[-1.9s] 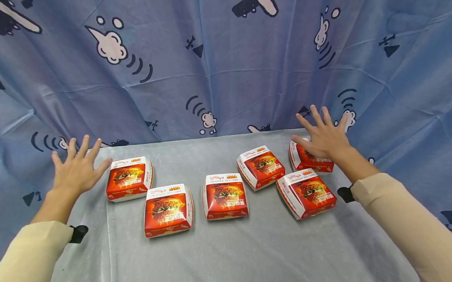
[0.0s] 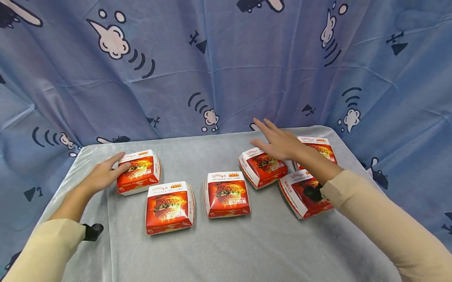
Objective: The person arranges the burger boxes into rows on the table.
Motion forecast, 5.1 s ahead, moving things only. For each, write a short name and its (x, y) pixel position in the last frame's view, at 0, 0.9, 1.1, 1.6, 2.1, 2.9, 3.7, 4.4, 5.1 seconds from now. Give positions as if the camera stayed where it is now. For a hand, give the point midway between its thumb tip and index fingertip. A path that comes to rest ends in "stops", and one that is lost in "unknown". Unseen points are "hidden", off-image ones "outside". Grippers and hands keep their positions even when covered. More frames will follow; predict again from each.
red and white burger box: (138, 172) (155, 165) (157, 164) (164, 162) (172, 162) (179, 160) stops
left hand: (136, 157) (148, 153) (150, 154) (158, 154) (166, 153) (172, 154) (173, 155) (178, 155) (175, 151)
right hand: (259, 129) (237, 135) (233, 138) (223, 141) (214, 147) (203, 158) (202, 163) (202, 162) (202, 167)

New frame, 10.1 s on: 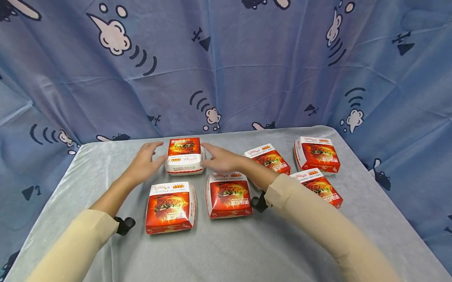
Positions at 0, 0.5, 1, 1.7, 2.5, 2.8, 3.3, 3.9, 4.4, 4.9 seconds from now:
red and white burger box: (170, 207) (170, 207) (171, 206) (181, 204) stops
left hand: (174, 149) (174, 163) (174, 187) (183, 187) (185, 186) (186, 187) (184, 187) (184, 185) (187, 189) (188, 188)
right hand: (208, 151) (204, 166) (198, 181) (198, 194) (204, 196) (204, 194) (200, 187) (203, 196) (202, 196) (200, 193)

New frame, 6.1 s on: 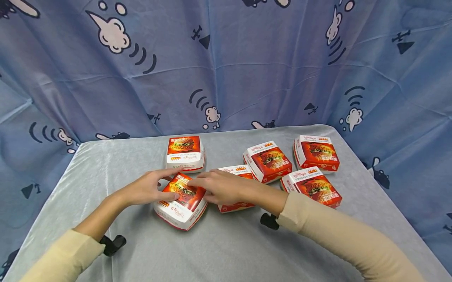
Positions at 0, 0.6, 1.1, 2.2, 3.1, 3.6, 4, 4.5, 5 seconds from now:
left hand: (190, 182) (187, 186) (185, 184) (184, 181) (197, 166) (215, 168) (225, 172) (229, 176) (230, 180)
right hand: (204, 191) (200, 189) (201, 189) (202, 184) (237, 163) (245, 166) (244, 170) (245, 173) (246, 174)

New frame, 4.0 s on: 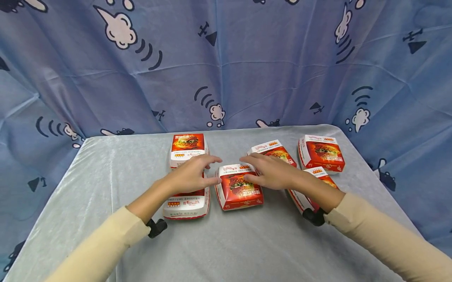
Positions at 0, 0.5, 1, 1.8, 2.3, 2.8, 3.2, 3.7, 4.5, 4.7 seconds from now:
left hand: (229, 171) (233, 174) (234, 179) (232, 183) (234, 179) (234, 182) (233, 184) (234, 182) stops
right hand: (248, 169) (249, 172) (250, 173) (254, 177) (254, 177) (254, 177) (256, 173) (251, 177) stops

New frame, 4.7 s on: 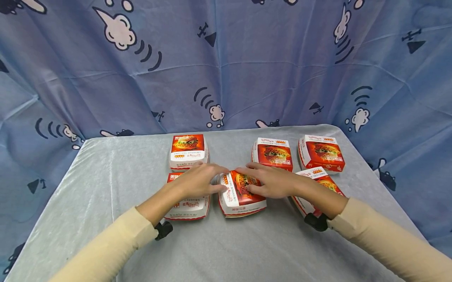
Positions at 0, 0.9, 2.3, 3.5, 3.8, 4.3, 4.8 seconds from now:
left hand: (236, 180) (231, 185) (236, 182) (236, 184) (236, 184) (235, 176) (232, 156)
right hand: (249, 178) (257, 179) (252, 177) (252, 180) (252, 180) (258, 161) (275, 144)

